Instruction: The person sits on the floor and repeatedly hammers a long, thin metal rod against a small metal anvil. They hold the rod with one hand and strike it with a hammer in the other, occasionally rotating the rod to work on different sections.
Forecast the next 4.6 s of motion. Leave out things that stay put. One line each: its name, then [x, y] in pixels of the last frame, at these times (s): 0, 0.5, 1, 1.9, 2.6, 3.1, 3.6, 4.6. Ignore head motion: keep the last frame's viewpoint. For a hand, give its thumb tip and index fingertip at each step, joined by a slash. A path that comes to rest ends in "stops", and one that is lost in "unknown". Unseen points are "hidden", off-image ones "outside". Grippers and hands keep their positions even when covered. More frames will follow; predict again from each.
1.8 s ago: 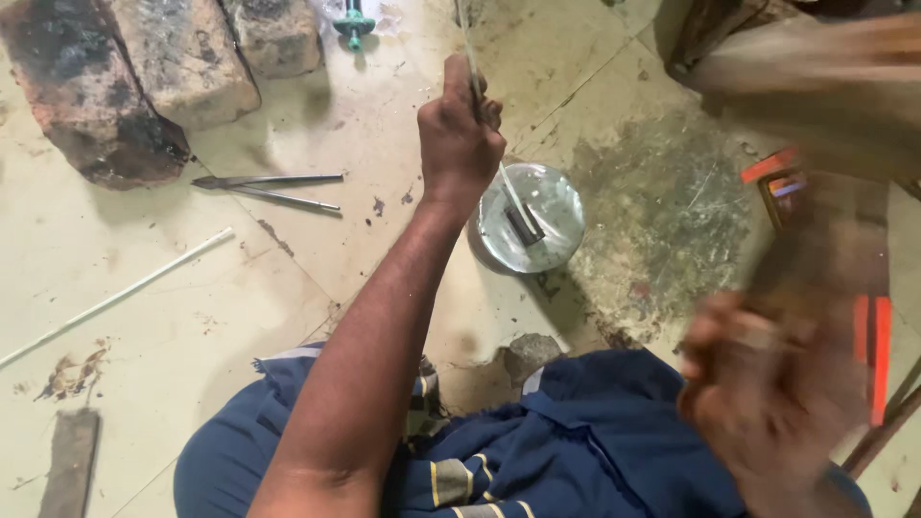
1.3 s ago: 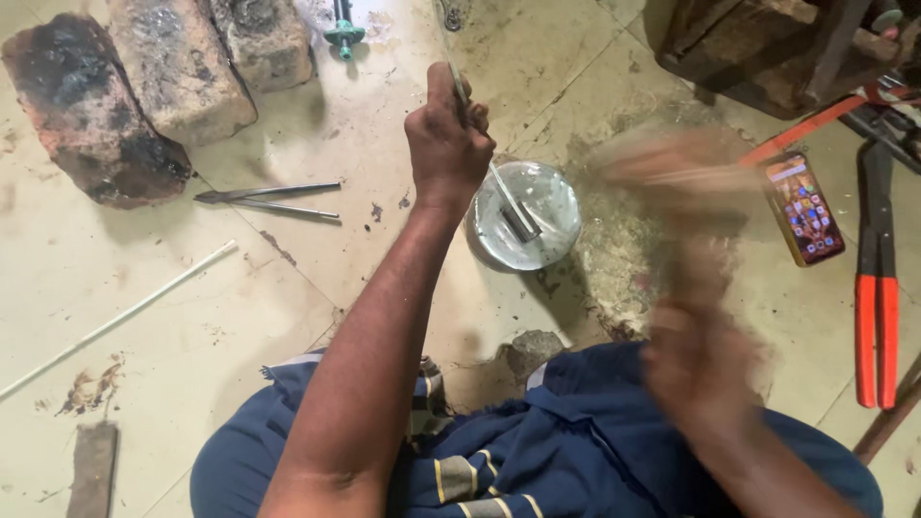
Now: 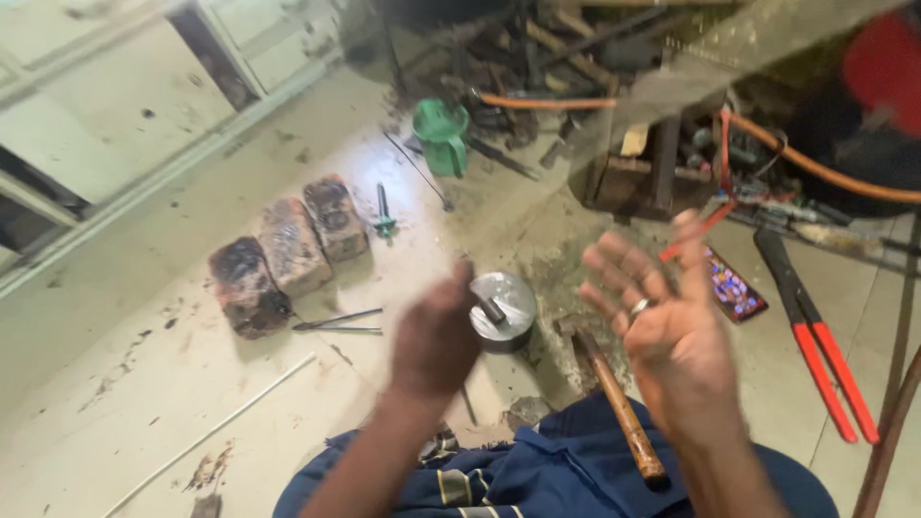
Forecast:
long thin silver metal rod: [463, 288] [815, 508] outside outside outside outside outside [612, 472]
left hand: [470, 302]/[477, 278] outside outside outside [533, 504]/[541, 489] [563, 494]/[562, 475] [630, 431]/[636, 392] [554, 505]/[574, 457]
right hand: [658, 326]/[688, 225] outside outside outside outside/[911, 463] outside outside/[880, 484] outside/[696, 489]

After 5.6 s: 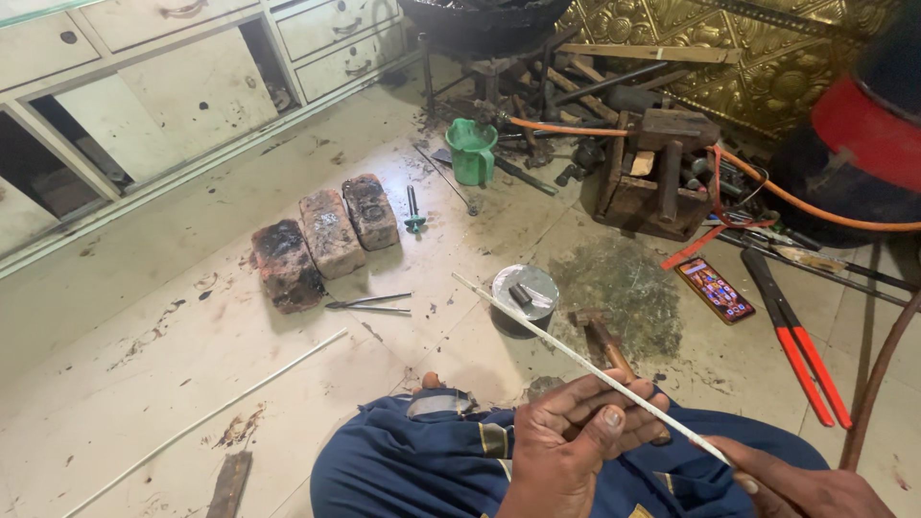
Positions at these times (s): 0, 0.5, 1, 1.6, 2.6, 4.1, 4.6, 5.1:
long thin silver metal rod: [633, 397] [625, 415] [615, 419] [599, 435] [617, 499] outside outside [614, 490]
left hand: [615, 405]/[624, 376] [591, 414]/[598, 384] [578, 410]/[579, 385] [548, 406]/[549, 386] [526, 402]/[505, 368] [482, 424]/[471, 393] [473, 423]/[476, 400] [471, 435]/[465, 423]
right hand: [740, 481]/[719, 439] [723, 493]/[689, 442] [699, 490]/[666, 439] [645, 484]/[639, 471] outside/[635, 513] outside outside outside/[697, 508]

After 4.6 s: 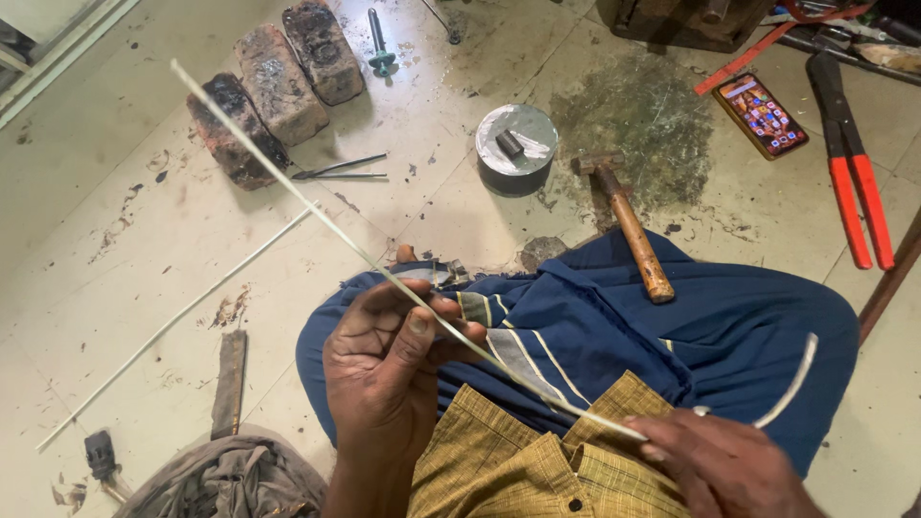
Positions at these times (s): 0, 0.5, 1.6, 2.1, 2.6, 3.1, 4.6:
long thin silver metal rod: [561, 404] [598, 365] [597, 308] [516, 160] [487, 154] [503, 156] [503, 155]
wooden-handled hammer: [629, 226] [629, 226] [629, 226] [629, 226] [629, 226] [629, 226] [558, 145]
small dark metal die block: [509, 144] [509, 144] [509, 144] [509, 144] [510, 139] [670, 195] hidden
left hand: [418, 316]/[422, 287] [429, 321]/[425, 308] [390, 387]/[387, 351] [400, 237]/[409, 225] [431, 206]/[434, 196] [440, 208]/[447, 191] [441, 205]/[448, 193]
right hand: [663, 450]/[642, 414] [707, 401]/[693, 372] [695, 290]/[686, 265] [598, 113]/[592, 107] [509, 155]/[529, 138] [670, 189]/[689, 182] [558, 162]/[558, 117]

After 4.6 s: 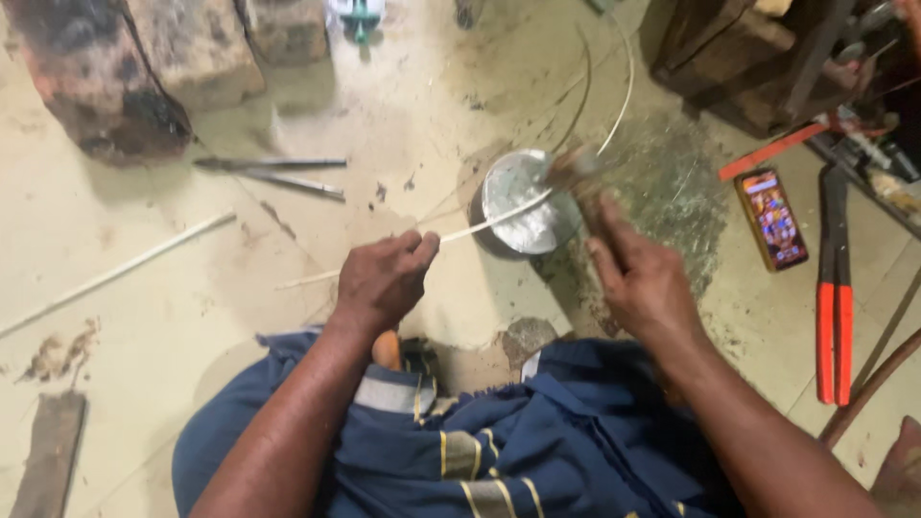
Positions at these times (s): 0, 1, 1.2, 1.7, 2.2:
long thin silver metal rod: [511, 214] [495, 221] stops
wooden-handled hammer: [607, 252] [564, 256] [560, 256] [558, 257] [548, 263]
right hand: [586, 252]/[599, 196] [561, 268]/[570, 207] [561, 266]/[571, 205] [557, 268]/[567, 207] [546, 274]/[556, 214]

